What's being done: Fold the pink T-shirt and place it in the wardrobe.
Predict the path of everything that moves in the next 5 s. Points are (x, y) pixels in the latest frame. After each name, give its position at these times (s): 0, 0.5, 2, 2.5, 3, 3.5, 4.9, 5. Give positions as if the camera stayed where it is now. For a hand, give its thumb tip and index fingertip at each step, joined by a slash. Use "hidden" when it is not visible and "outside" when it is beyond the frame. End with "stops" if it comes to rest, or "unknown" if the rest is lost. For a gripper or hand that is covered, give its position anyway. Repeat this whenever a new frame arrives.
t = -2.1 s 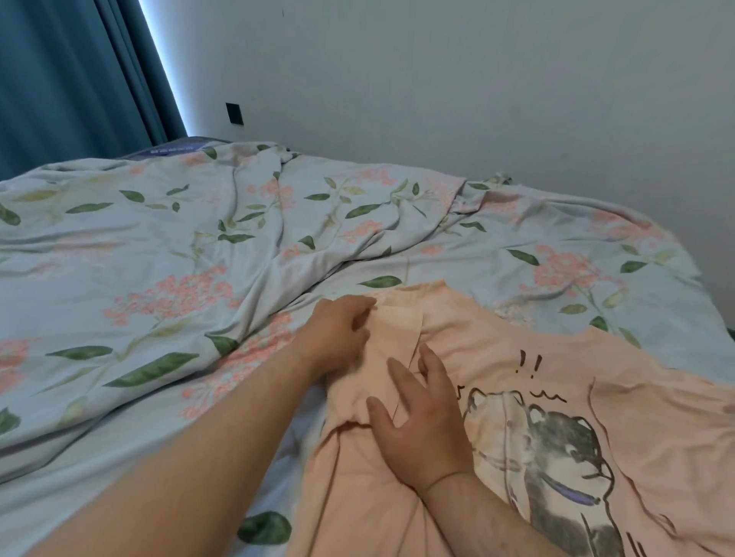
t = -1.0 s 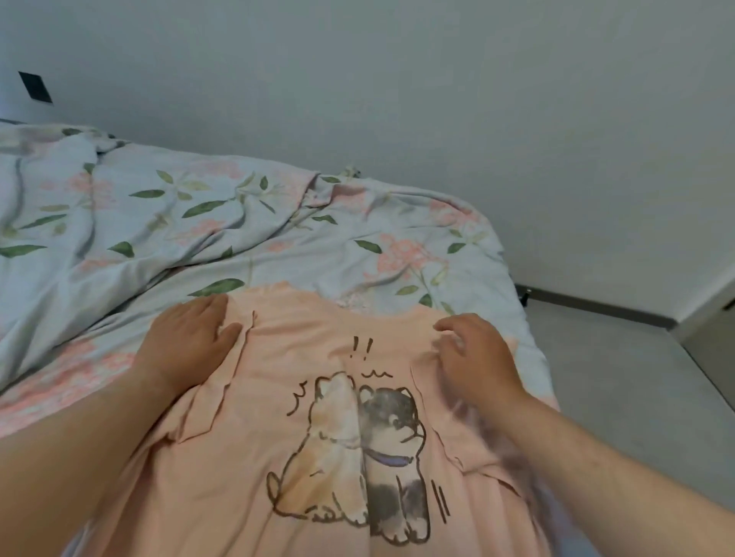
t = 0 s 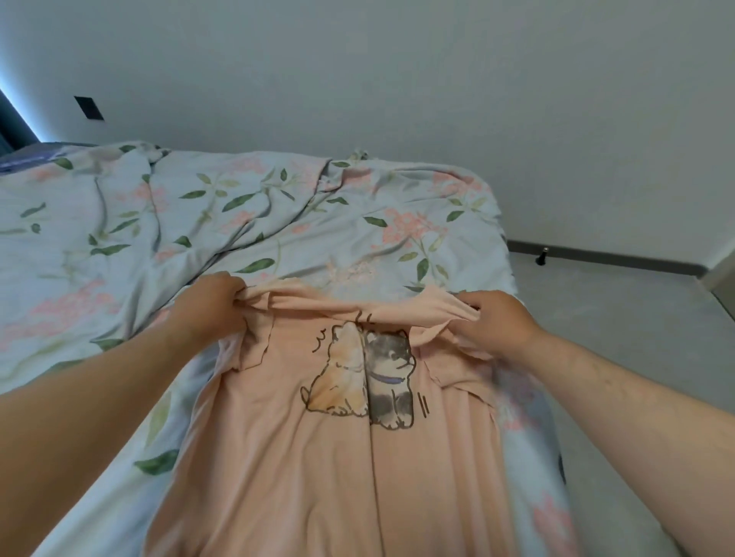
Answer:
pink T-shirt: (350, 419) outside outside outside outside outside outside outside
left hand: (238, 317)/(234, 311) (183, 479)/(209, 462) outside outside outside outside (157, 490)/(172, 492) (154, 479)/(166, 476)
right hand: (451, 321)/(448, 311) (471, 485)/(459, 471) outside outside outside outside (480, 503)/(479, 499) (486, 499)/(485, 502)

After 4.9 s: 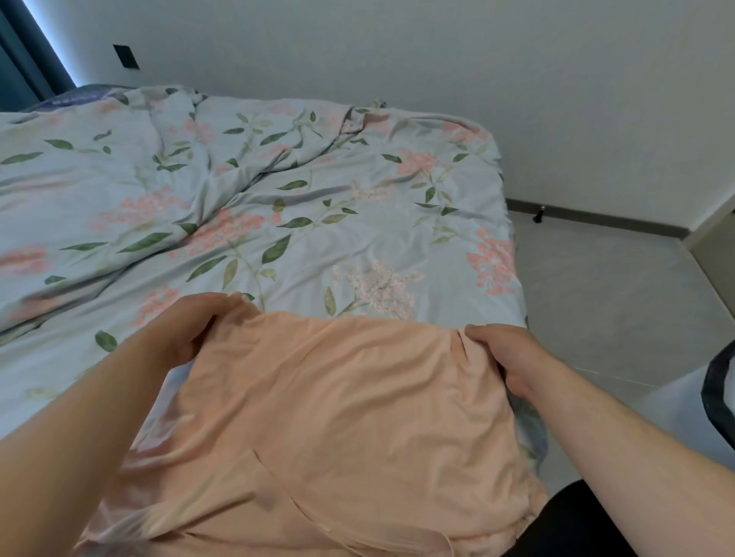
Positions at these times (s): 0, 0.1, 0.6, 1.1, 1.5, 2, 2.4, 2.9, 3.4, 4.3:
pink T-shirt: (345, 436) (346, 435) (359, 330) (358, 324) (367, 302) (366, 304) (365, 307) (364, 309) (362, 309) (367, 312)
left hand: (241, 301)/(248, 309) (236, 299)/(241, 303) (252, 246)/(248, 216) (258, 240)/(247, 228) (265, 316)/(267, 299) (209, 357)/(221, 339) (192, 376)/(202, 352) (220, 335)/(227, 337) (222, 295)/(217, 298) (257, 223)/(233, 218)
right hand: (462, 330)/(462, 335) (467, 329)/(466, 332) (487, 270)/(488, 237) (477, 262)/(480, 241) (419, 338)/(422, 330) (412, 369)/(419, 359) (477, 384)/(459, 371) (468, 361)/(469, 370) (488, 315)/(498, 318) (483, 286)/(474, 280)

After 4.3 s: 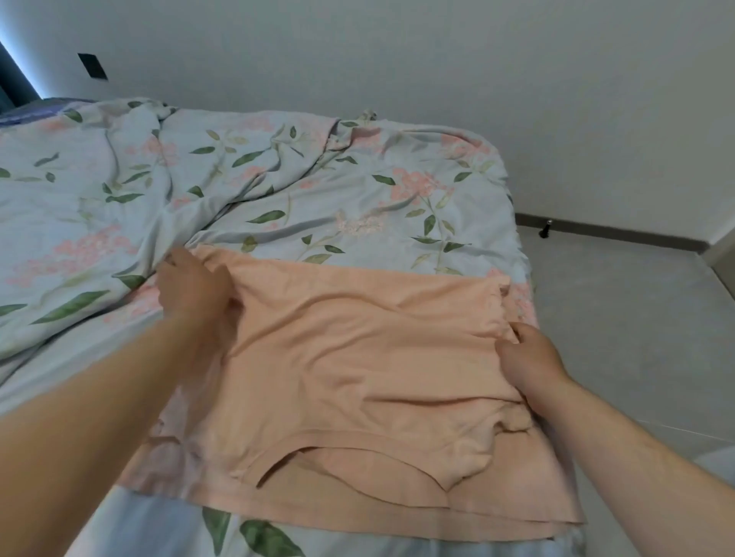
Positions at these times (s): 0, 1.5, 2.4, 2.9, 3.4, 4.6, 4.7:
pink T-shirt: (356, 385) (345, 390) (352, 360) (293, 384) (243, 382) (323, 442) (336, 479)
left hand: (217, 273)/(189, 266) (292, 456)/(295, 410) (506, 334)/(496, 324) (297, 284)/(292, 281) (186, 303)/(182, 303) (158, 254)/(241, 249) (203, 269)/(263, 262)
right hand: (500, 347)/(488, 339) (513, 444)/(539, 430) (503, 422)/(503, 432) (287, 374)/(286, 384) (230, 348)/(220, 351) (535, 257)/(522, 243) (544, 261)/(528, 246)

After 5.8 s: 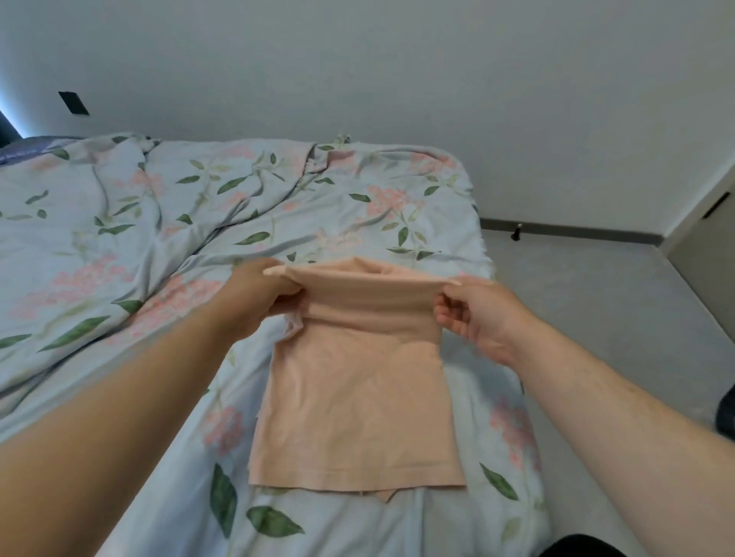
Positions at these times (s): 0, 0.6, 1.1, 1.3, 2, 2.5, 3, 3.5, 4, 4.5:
pink T-shirt: (362, 373) (360, 424) (364, 422) (364, 422) (367, 431) (480, 479) outside outside outside outside
left hand: (290, 291)/(296, 283) (269, 447)/(266, 422) (350, 421)/(344, 370) (351, 423)/(342, 371) (325, 420)/(311, 408) (404, 423)/(394, 406) outside outside outside outside
right hand: (443, 291)/(437, 290) (458, 469)/(442, 459) (382, 388)/(390, 352) (388, 403)/(397, 358) (426, 419)/(426, 408) (620, 490)/(617, 465) unknown

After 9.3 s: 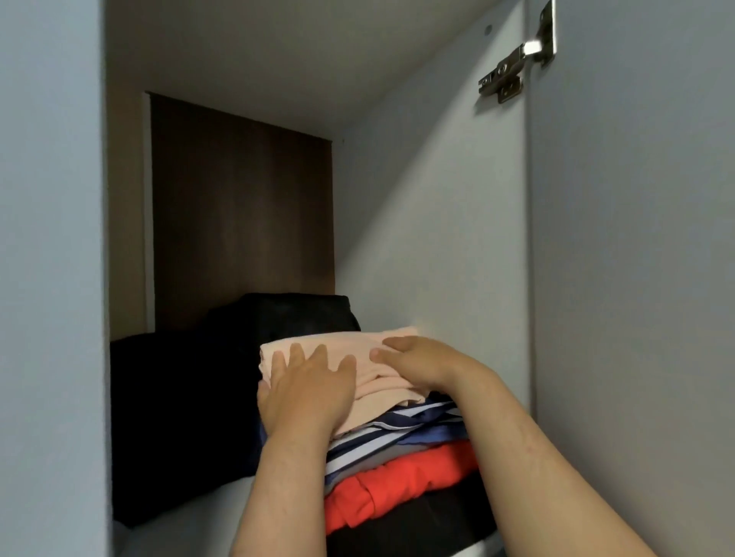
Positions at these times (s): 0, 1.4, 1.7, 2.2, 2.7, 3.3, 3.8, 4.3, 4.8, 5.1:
pink T-shirt: (358, 370) (338, 389) stops
white wardrobe door: (637, 276) (637, 276) (637, 276) (637, 276) (637, 276) outside outside outside (551, 489) (469, 451)
left hand: (344, 350)/(322, 335) (421, 485)/(379, 408) outside/(387, 469) outside outside unknown
right hand: (369, 351)/(376, 354) (442, 430)/(446, 387) (458, 504)/(462, 438) outside outside unknown

